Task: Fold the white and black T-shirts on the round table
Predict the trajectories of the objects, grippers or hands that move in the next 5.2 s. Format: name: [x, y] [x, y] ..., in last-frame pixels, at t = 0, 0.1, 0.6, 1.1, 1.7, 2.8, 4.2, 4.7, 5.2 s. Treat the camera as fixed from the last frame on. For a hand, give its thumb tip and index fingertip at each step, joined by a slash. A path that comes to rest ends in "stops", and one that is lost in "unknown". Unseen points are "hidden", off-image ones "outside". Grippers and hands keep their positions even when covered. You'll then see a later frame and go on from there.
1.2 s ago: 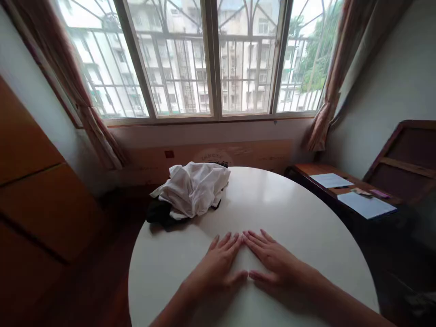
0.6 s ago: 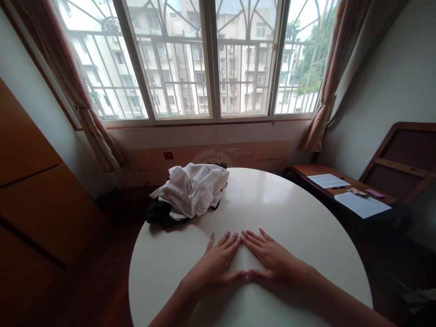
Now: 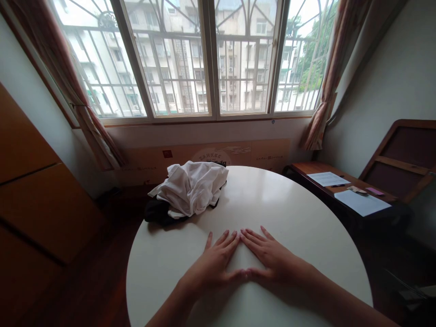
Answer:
white T-shirt: [191, 187] [191, 187] [191, 187] [191, 187] [195, 189] [246, 244] [263, 220] [250, 214] [248, 214]
right hand: [246, 276]/[238, 238] [246, 275]/[238, 237] [247, 275]/[237, 237] [257, 236]/[262, 248] [256, 230]/[256, 223] [287, 244]/[276, 240] unknown

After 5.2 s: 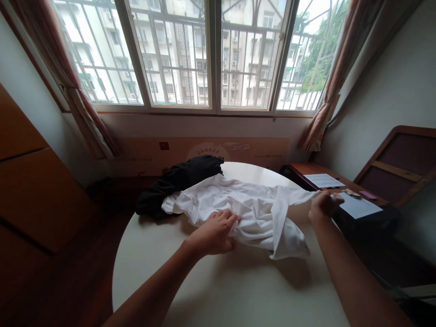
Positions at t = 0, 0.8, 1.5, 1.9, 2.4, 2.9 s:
white T-shirt: [244, 213] [243, 211] [231, 238] [234, 240] [238, 237] [239, 236]
left hand: [234, 246]/[242, 226] [237, 236]/[238, 227] [206, 224]/[205, 233] [191, 201]/[190, 198] [182, 165]/[174, 166] [205, 180]/[203, 177]
right hand: [319, 185]/[308, 179] [286, 213]/[277, 214] [293, 203]/[285, 205] [281, 199]/[279, 195] [273, 207]/[282, 195] [279, 194]/[282, 195]

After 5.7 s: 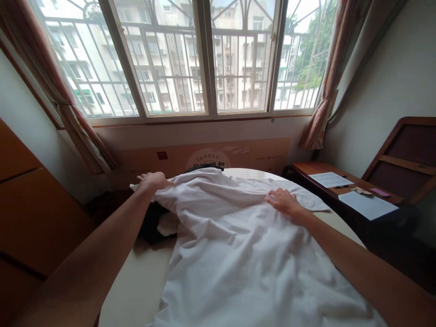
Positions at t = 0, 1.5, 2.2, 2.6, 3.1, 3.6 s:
white T-shirt: [242, 247] [240, 236] [243, 245] stops
left hand: [175, 178]/[160, 172] [227, 188]/[221, 176] [231, 239]/[233, 224] outside/[233, 265] [214, 213]/[208, 200] [221, 217]/[214, 200]
right hand: [267, 198]/[269, 195] [255, 192]/[263, 184] [251, 208]/[250, 198] [244, 229]/[240, 210] [270, 197]/[270, 190] [256, 191]/[259, 184]

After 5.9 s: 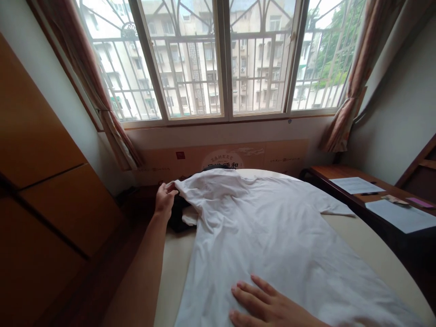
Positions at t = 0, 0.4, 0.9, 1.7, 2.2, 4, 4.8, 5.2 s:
white T-shirt: hidden [261, 243] [262, 241] [263, 239] [262, 240] [266, 236] stops
right hand: outside/[232, 316] outside/[231, 315] outside/[232, 313] outside/[229, 312] outside/[229, 313] [263, 300]/[243, 264] [300, 197]/[305, 191] [298, 195]/[303, 189]

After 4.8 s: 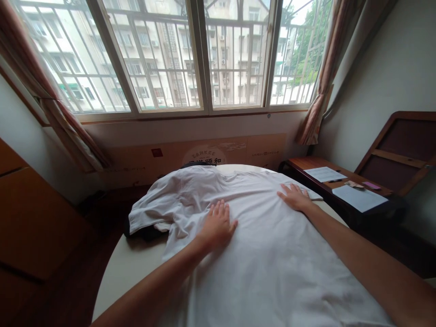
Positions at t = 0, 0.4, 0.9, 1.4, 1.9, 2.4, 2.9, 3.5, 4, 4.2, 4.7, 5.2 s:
white T-shirt: [245, 241] [245, 241] [245, 241] [242, 236] [236, 231] [234, 225] [236, 231] stops
left hand: [240, 224]/[234, 207] outside [314, 297]/[316, 263] [185, 171]/[181, 172] [188, 163]/[188, 159] [202, 158]/[201, 159] [245, 197]/[240, 186] [261, 245]/[253, 216] [263, 307]/[281, 283] [226, 235]/[222, 211] [223, 232]/[216, 213] [223, 232]/[216, 214]
right hand: [278, 191]/[282, 184] [276, 190]/[280, 183] [276, 190]/[280, 183] [274, 190]/[278, 183] [266, 186]/[272, 184] [253, 185]/[257, 179] [253, 184]/[258, 178] [255, 184]/[260, 178] [255, 185]/[259, 179] [269, 184]/[273, 177] [281, 185]/[282, 181] unknown

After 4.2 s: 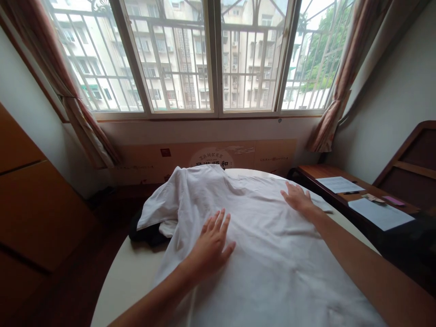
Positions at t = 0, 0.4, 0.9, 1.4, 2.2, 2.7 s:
white T-shirt: [245, 243] [245, 243] [249, 247] [252, 251] [239, 251] [236, 247]
left hand: [236, 246]/[232, 219] [233, 243]/[225, 220] [233, 243]/[225, 221] [233, 245]/[224, 222] [233, 246]/[226, 224] [289, 289]/[276, 246]
right hand: [281, 192]/[286, 185] [295, 195]/[295, 190] unknown

